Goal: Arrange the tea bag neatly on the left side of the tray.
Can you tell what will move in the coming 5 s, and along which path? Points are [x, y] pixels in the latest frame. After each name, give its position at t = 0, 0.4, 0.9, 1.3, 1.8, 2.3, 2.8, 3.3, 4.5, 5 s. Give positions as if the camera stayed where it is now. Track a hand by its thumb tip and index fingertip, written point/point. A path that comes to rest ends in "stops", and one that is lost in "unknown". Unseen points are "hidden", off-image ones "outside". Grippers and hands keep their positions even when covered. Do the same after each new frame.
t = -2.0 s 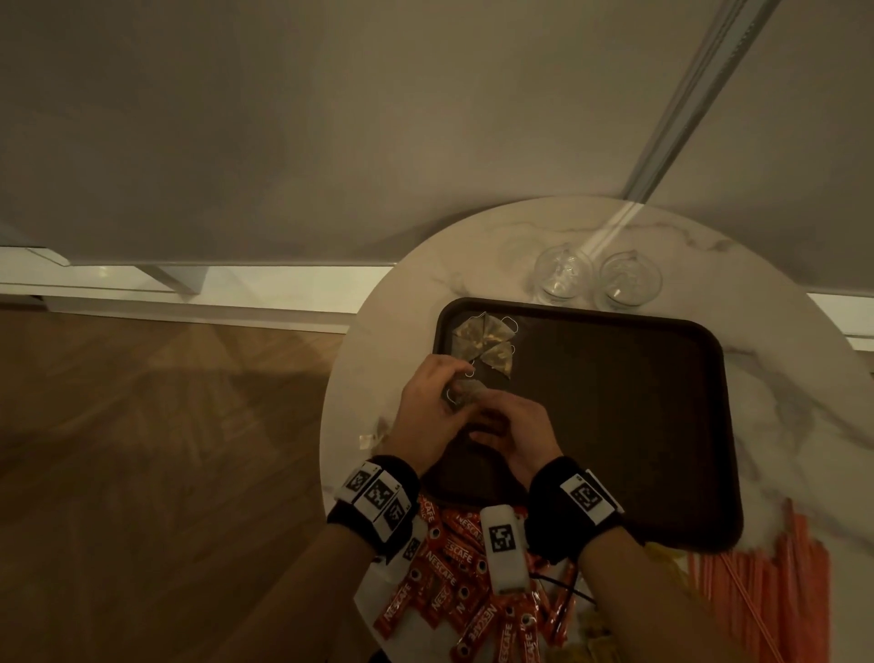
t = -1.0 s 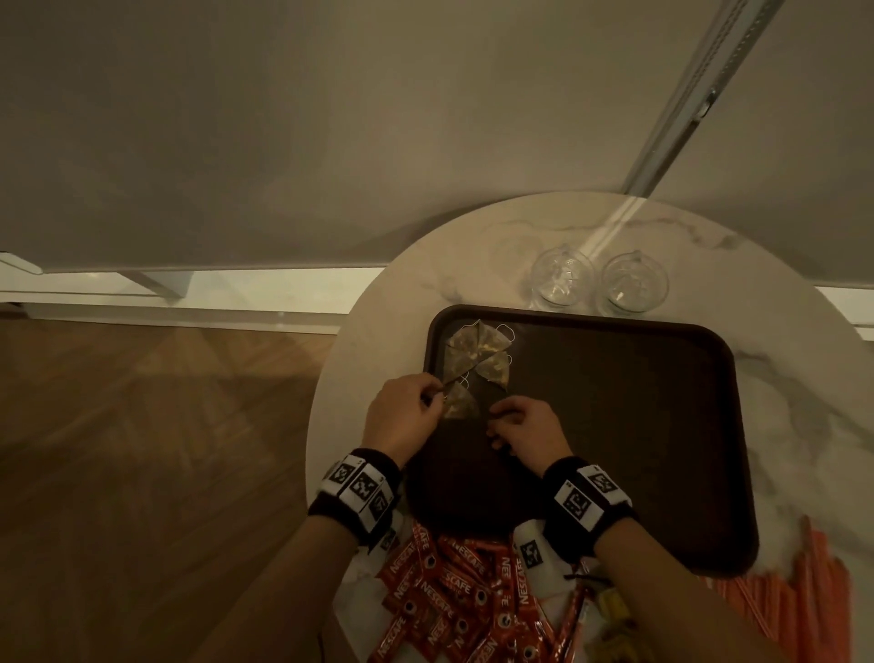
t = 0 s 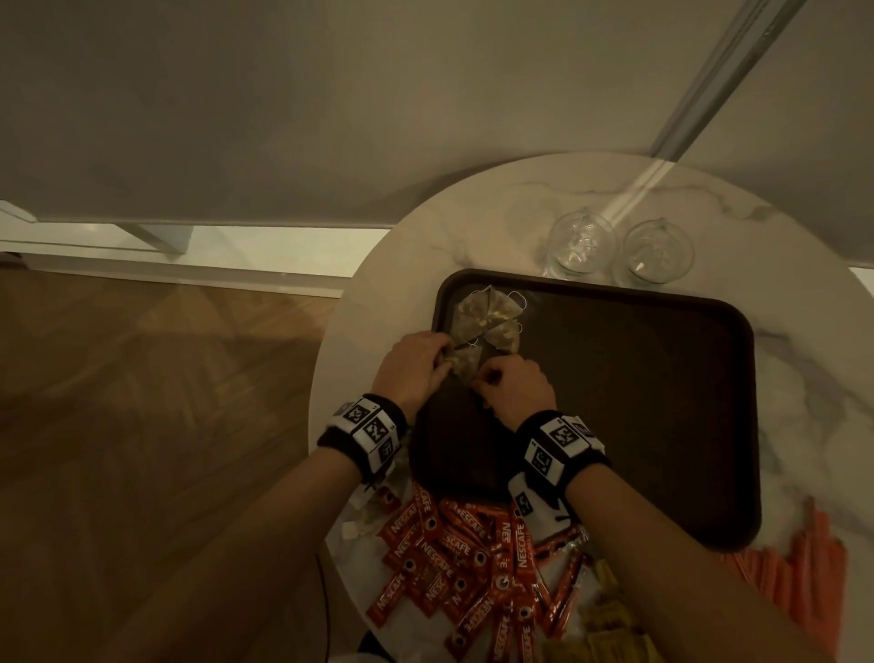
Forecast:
pyramid tea bag: hidden hidden [371, 420] [348, 414] [428, 419] [420, 421] [472, 449] [503, 445] [498, 374] [503, 376]
left hand: [453, 359]/[455, 350] [337, 366]/[330, 404] [371, 411]/[366, 411] [332, 399]/[345, 406] [397, 401]/[420, 429] [409, 418]/[435, 403] [453, 442]/[469, 434] [495, 438]/[489, 416] [471, 394]/[476, 393] [487, 393]/[487, 379]
right hand: [471, 380]/[472, 382] [499, 409]/[493, 412] [499, 474]/[504, 423] [478, 480]/[479, 444] [421, 483]/[409, 474] [481, 510]/[481, 497] [485, 475]/[485, 456] [511, 459]/[515, 439] [498, 383]/[512, 377] [509, 382]/[514, 378]

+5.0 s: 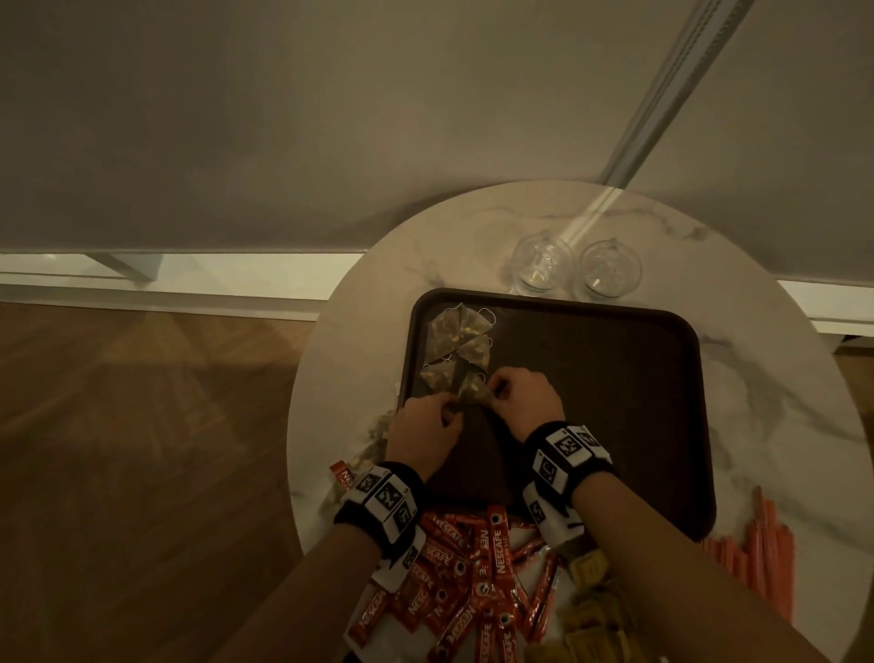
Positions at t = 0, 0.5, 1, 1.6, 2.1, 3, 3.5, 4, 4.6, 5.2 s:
pyramid tea bag: hidden hidden hidden hidden [357, 469] [399, 464] [383, 464] [432, 458] [457, 462] [441, 467]
left hand: [459, 406]/[460, 393] [460, 409]/[461, 391] [454, 411]/[456, 391] [326, 459]/[328, 459] [362, 458]/[359, 467] [391, 446]/[407, 446] [374, 422]/[376, 450] [427, 459]/[430, 455] [466, 469]/[450, 426] [447, 480]/[442, 459]
right hand: [480, 395]/[485, 391] [482, 386]/[480, 379] [488, 391]/[490, 385] [486, 477]/[481, 441] [480, 502]/[476, 471] [427, 543]/[415, 537] [448, 548]/[437, 538] [460, 493]/[451, 476] [466, 469]/[466, 448] [456, 479]/[452, 475]

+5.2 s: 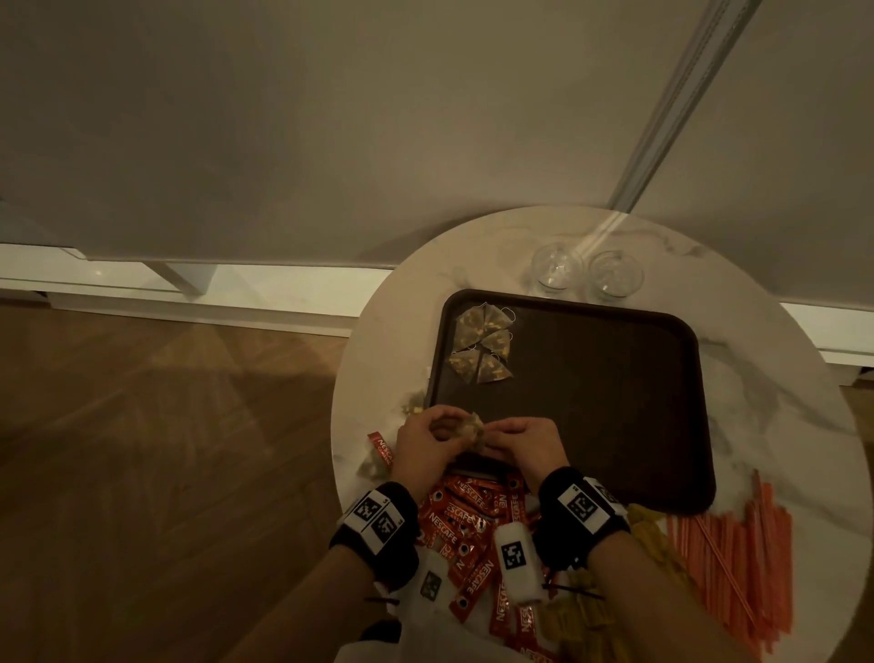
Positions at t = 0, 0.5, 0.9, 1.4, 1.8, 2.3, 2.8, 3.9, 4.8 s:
pyramid tea bag: [468, 428] [459, 407] [456, 389] stops
pyramid tea bag: hidden hidden hidden hidden [409, 387] [400, 386] [452, 379] [533, 429] [504, 414]
left hand: [474, 437]/[471, 418] [458, 404]/[468, 388] [448, 383]/[454, 367] [445, 363]/[452, 358] [410, 394]/[412, 375] [407, 380]/[397, 384] [456, 372]/[452, 384] [530, 438]/[521, 416] [498, 421]/[497, 413]
right hand: [482, 437]/[479, 433] [494, 416]/[484, 418] [485, 407]/[481, 405] [482, 409]/[480, 398] [472, 421]/[462, 401] [483, 430]/[473, 430] [446, 432]/[436, 400] [536, 433]/[518, 423] [508, 426]/[501, 409]

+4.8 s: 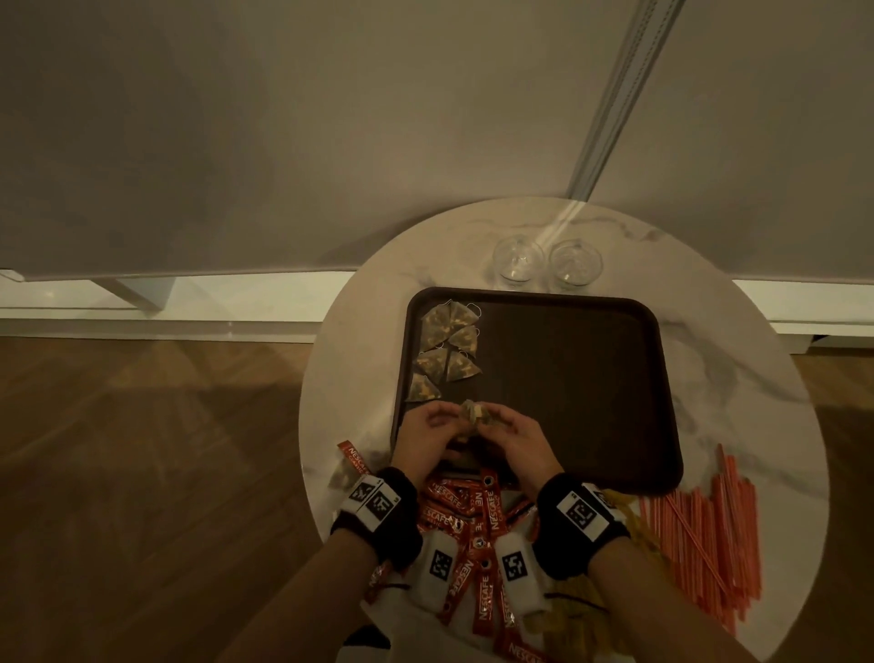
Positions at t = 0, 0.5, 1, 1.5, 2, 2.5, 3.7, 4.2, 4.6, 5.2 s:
pyramid tea bag: [472, 413] [471, 404] [465, 397] stops
pyramid tea bag: hidden hidden hidden hidden hidden hidden [405, 448] [403, 442] [443, 468] [451, 457]
left hand: [467, 420]/[466, 412] [470, 378]/[470, 370] [459, 380]/[459, 380] [448, 371]/[453, 372] [347, 391]/[358, 391] [360, 480]/[375, 456] [406, 414]/[412, 442] [394, 443]/[405, 432] [447, 472]/[462, 443] [425, 447]/[433, 457]
right hand: [478, 425]/[470, 407] [488, 412]/[484, 402] [472, 395]/[475, 385] [465, 388]/[466, 385] [462, 408]/[460, 385] [484, 460]/[477, 426] [412, 508]/[397, 504] [456, 497]/[456, 474] [462, 455]/[457, 445] [461, 456]/[455, 441]

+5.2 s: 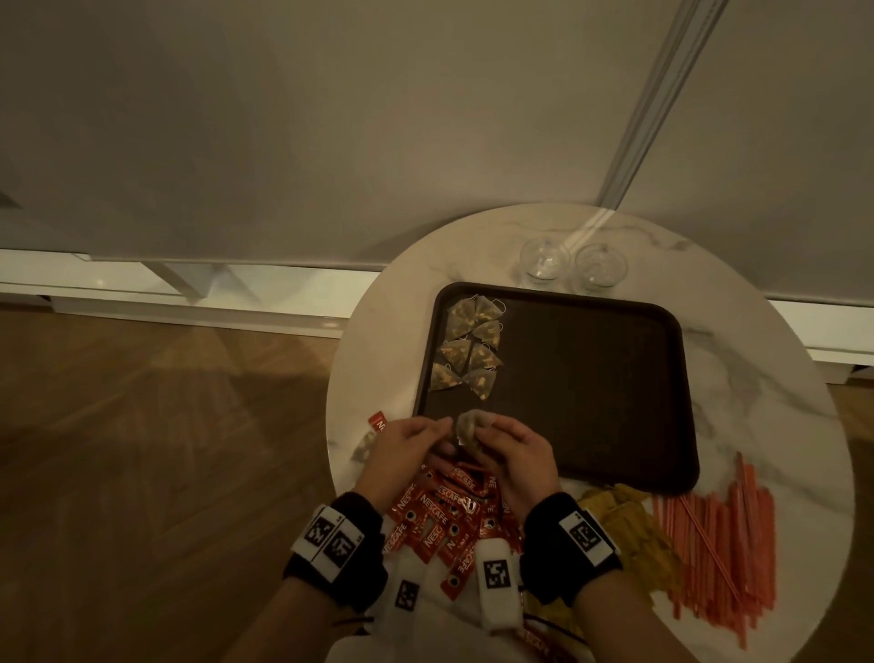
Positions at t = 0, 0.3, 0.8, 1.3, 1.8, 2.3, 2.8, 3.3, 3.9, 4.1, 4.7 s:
pyramid tea bag: [471, 428] [467, 424] [453, 405] stops
pyramid tea bag: hidden hidden hidden hidden hidden [362, 452] [368, 429] [417, 408] [461, 410] [473, 415] [486, 423]
left hand: [447, 419]/[454, 431] [463, 435]/[462, 433] [439, 399]/[434, 397] [447, 398]/[447, 392] [398, 388]/[410, 380] [374, 461]/[367, 438] [382, 424]/[379, 425] [420, 386]/[419, 395] [486, 404]/[478, 408] [496, 416]/[494, 410] [485, 418]/[483, 407]
right hand: [480, 433]/[475, 418] [476, 436]/[475, 422] [470, 424]/[470, 407] [470, 418]/[468, 412] [460, 424]/[454, 420] [473, 439]/[462, 435] [442, 445]/[428, 421] [410, 450]/[404, 449] [492, 408]/[469, 405] [499, 410]/[480, 407] [498, 412]/[499, 392]

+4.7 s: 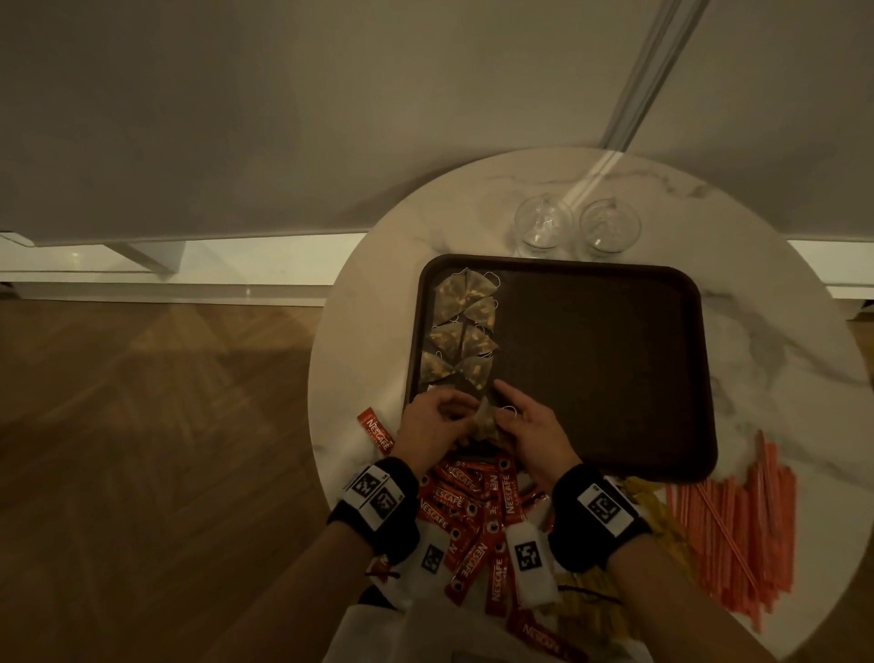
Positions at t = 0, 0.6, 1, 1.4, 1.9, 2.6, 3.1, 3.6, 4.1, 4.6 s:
pyramid tea bag: [482, 421] [486, 414] [479, 417] [473, 411] [476, 408] [471, 406] [463, 410] [463, 410] [463, 410] hidden
pyramid tea bag: hidden hidden hidden hidden hidden hidden [362, 468] [366, 464] [446, 446] [449, 419]
left hand: [480, 417]/[477, 403] [489, 413]/[487, 397] [475, 403]/[479, 397] [462, 367]/[466, 363] [476, 410]/[473, 396] [433, 384]/[438, 380] [366, 469]/[368, 449] [388, 458]/[378, 465] [445, 436]/[440, 435] [449, 410]/[443, 410]
right hand: [495, 409]/[495, 382] [492, 419]/[507, 367] [507, 425]/[499, 416] [493, 427]/[495, 416] [473, 408]/[482, 424] [477, 412]/[469, 431] [444, 431]/[440, 446] [456, 448]/[452, 460] [460, 451]/[454, 428] [428, 455]/[426, 442]

